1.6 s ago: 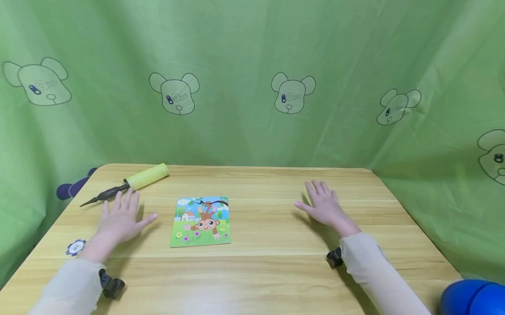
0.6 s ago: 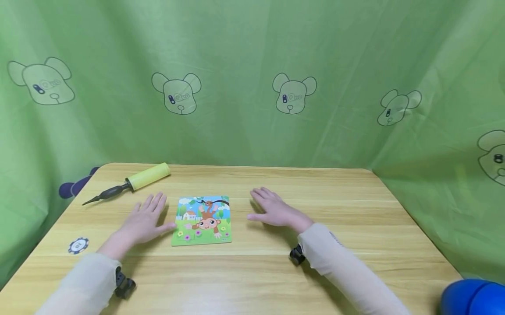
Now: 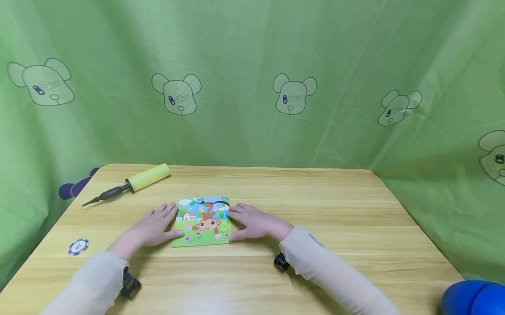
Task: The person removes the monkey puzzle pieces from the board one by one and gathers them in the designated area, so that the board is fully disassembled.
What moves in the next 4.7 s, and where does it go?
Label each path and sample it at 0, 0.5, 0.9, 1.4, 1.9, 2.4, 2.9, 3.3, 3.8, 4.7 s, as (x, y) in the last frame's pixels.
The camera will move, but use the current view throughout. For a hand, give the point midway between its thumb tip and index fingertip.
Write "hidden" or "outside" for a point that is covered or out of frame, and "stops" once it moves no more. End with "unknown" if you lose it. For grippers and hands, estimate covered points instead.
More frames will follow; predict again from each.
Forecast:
monkey puzzle board: (202, 221) (205, 222) (216, 224) (233, 229) (239, 233) stops
sky and leaves puzzle piece: (190, 208) (190, 208) (190, 208) (190, 208) (190, 208) (190, 208) (223, 219) (223, 219) (223, 220) (224, 215)
left hand: (194, 217) (198, 220) (208, 223) (225, 228) unknown
right hand: (240, 223) (242, 225) (253, 226) (268, 230) (275, 235) (262, 223) (233, 219) (231, 219) (230, 220) (236, 209)

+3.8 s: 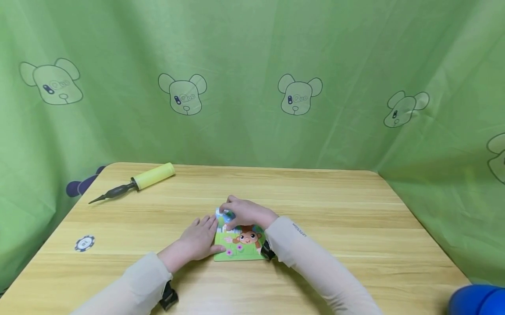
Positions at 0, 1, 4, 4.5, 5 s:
sky and leaves puzzle piece: (228, 219) (229, 215) (285, 201) stops
right hand: (234, 220) (240, 209) (294, 193) (270, 205) (252, 217)

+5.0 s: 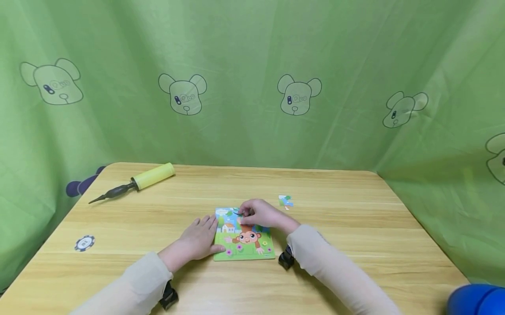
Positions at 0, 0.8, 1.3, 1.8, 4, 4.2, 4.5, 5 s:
branch and monkey tail puzzle piece: (240, 216) (240, 217) (241, 216) (242, 215) (310, 201) stops
right hand: (252, 217) (247, 218) (247, 218) (247, 216) (326, 193) stops

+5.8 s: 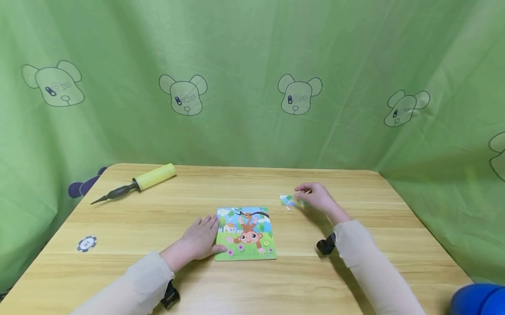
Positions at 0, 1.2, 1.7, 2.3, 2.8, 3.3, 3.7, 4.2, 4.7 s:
curved branch puzzle piece: (260, 219) (259, 218) (259, 218) (259, 217) (259, 215) (257, 214) (274, 202) (315, 192) (341, 199)
right hand: (307, 192) (265, 222) (266, 223) (266, 217) (265, 215) (270, 209) (290, 198) (331, 188) (357, 194)

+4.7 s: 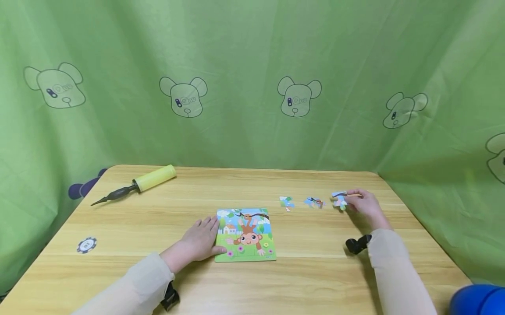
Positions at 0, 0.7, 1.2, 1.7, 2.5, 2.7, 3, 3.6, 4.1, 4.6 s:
right hand: (356, 195) (363, 202) (362, 200) (336, 190) (270, 210) (259, 216) (249, 223) (241, 231) stops

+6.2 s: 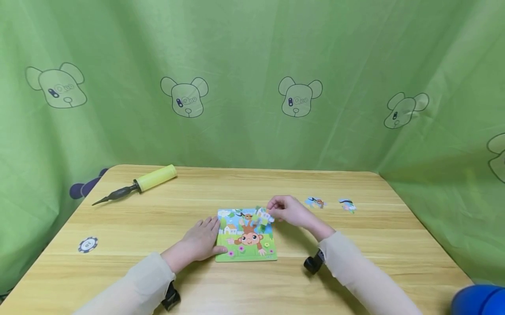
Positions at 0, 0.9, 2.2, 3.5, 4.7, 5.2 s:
house and fence puzzle piece: (264, 217) (295, 224) hidden (299, 225) (299, 225) hidden
right hand: (280, 211) (308, 217) (281, 219) (256, 228) (257, 223) (266, 218)

